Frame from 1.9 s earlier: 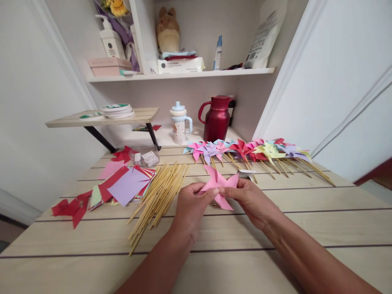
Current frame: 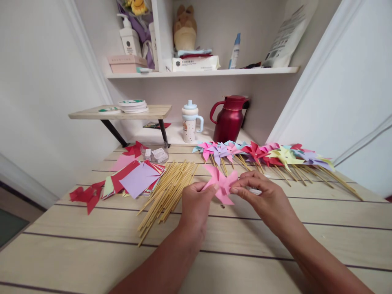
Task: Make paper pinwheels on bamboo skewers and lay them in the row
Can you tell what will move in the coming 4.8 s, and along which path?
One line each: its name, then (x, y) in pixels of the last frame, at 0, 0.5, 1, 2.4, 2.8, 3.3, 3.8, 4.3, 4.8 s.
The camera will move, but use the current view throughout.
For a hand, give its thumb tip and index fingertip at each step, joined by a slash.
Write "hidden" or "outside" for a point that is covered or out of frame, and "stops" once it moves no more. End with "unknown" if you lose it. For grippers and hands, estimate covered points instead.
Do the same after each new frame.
pink paper pinwheel: (222, 184) (224, 185) (225, 186) (231, 190) (229, 189) (229, 191) (229, 191) (228, 190) (235, 188)
left hand: (222, 185)/(220, 195) (225, 187)/(223, 195) (225, 188)/(223, 198) (224, 193)/(229, 201) (227, 191)/(227, 199) (227, 192)/(226, 202) (228, 193)/(231, 202) (226, 192)/(226, 203) (226, 192)/(233, 204)
right hand: (231, 187)/(232, 191) (231, 188)/(234, 192) (231, 187)/(233, 192) (251, 180)/(242, 181) (242, 186)/(228, 177) (244, 183)/(235, 183) (242, 189)/(232, 187) (240, 185)/(237, 187) (247, 174)/(242, 170)

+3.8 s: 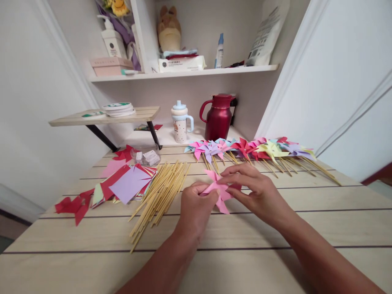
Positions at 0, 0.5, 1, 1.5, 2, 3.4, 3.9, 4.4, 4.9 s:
left hand: (218, 191)/(221, 199) (217, 190)/(216, 201) (216, 190)/(224, 201) (220, 191)/(224, 199) (221, 192)/(224, 201) (226, 193)/(226, 198) (216, 183)/(216, 191) (219, 186)/(216, 200) (217, 186)/(214, 200)
right hand: (230, 186)/(221, 185) (228, 182)/(226, 184) (235, 171)/(231, 167) (226, 185)/(223, 182) (225, 187)/(227, 193) (225, 188)/(232, 200) (227, 184)/(230, 180) (227, 182)/(228, 179) (232, 180)/(232, 170)

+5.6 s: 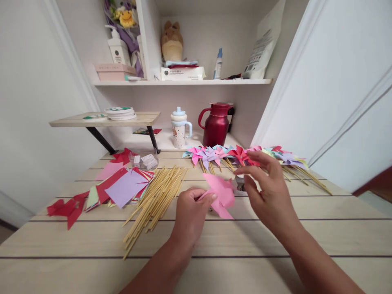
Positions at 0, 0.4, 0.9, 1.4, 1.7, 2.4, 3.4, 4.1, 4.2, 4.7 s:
pink paper pinwheel: (219, 194) (211, 185) (216, 189) (218, 189) (217, 190) (220, 191) (217, 189) (210, 184) (212, 185) (226, 197)
left hand: (215, 194)/(211, 208) (207, 185)/(208, 196) (214, 190)/(214, 201) (216, 192)/(217, 201) (216, 191)/(215, 203) (221, 193)/(220, 205) (216, 191)/(218, 198) (207, 186)/(208, 194) (208, 187)/(209, 197) (218, 195)/(220, 204)
right hand: (244, 178)/(231, 175) (232, 183)/(230, 180) (224, 189)/(224, 193) (223, 191)/(224, 196) (225, 188)/(225, 195) (224, 192)/(228, 200) (228, 187)/(228, 193) (222, 190)/(214, 172) (228, 182)/(221, 170) (220, 200)/(222, 196)

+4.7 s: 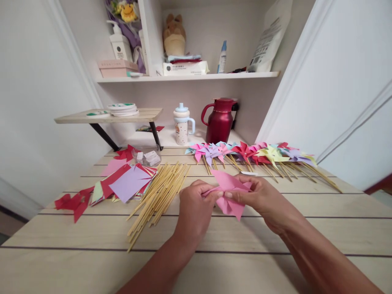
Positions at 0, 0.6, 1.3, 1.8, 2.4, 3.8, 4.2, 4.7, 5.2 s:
pink paper pinwheel: (229, 193) (232, 179) (225, 182) (214, 178) (212, 179) (214, 184) (220, 185) (227, 193) (224, 194)
left hand: (221, 191)/(224, 200) (217, 179)/(199, 168) (224, 185)/(224, 186) (211, 178)/(207, 178) (212, 178)/(211, 179) (215, 186)/(215, 187) (217, 185)/(215, 184) (221, 191)/(220, 192) (220, 191)/(220, 191)
right hand: (223, 196)/(226, 192) (232, 178)/(232, 181) (224, 183)/(222, 185) (236, 173)/(232, 167) (221, 187)/(220, 187) (222, 186)/(226, 193) (237, 174)/(239, 177) (233, 187)/(231, 176) (235, 192)/(223, 176)

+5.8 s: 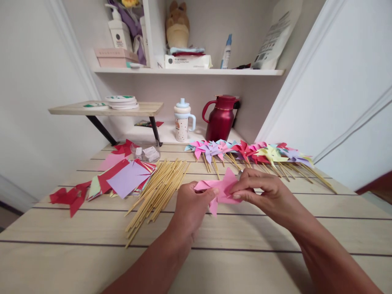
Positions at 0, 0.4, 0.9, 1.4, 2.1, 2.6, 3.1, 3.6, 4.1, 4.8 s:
pink paper pinwheel: (222, 189) (221, 190) (222, 187) (228, 190) (226, 191) (226, 193) (230, 193) (230, 192) (220, 184) (212, 181)
left hand: (221, 189)/(219, 190) (223, 189)/(219, 191) (216, 187)/(213, 192) (222, 189)/(219, 194) (221, 191)/(219, 194) (222, 193)/(219, 195) (220, 192)/(222, 201) (217, 193)/(221, 203) (218, 184)/(214, 184) (215, 179)/(213, 180)
right hand: (232, 192)/(231, 197) (227, 191)/(230, 198) (248, 171)/(241, 163) (236, 190)/(235, 189) (231, 192)/(230, 193) (229, 191)/(236, 201) (228, 194)/(229, 200) (227, 193)/(227, 196) (222, 191)/(217, 174) (220, 185)/(220, 181)

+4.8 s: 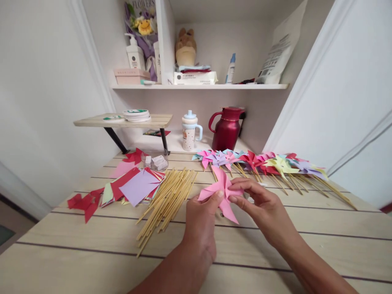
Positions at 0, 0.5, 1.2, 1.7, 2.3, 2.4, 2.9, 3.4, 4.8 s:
pink paper pinwheel: (222, 191) (224, 192) (228, 193) (225, 192) (222, 188) (222, 188) (226, 190) (228, 191) (236, 200)
left hand: (225, 190)/(224, 191) (227, 191)/(225, 190) (231, 194)/(228, 191) (224, 191)/(222, 191) (220, 186)/(219, 187) (222, 187)/(220, 188) (226, 191)/(223, 191) (228, 192)/(226, 194) (236, 200)/(231, 202)
right hand: (231, 196)/(230, 192) (237, 194)/(230, 195) (233, 194)/(232, 177) (244, 184)/(244, 177) (232, 196)/(232, 196) (233, 194)/(233, 197) (234, 194)/(235, 199) (233, 195)/(235, 201) (236, 198)/(243, 206)

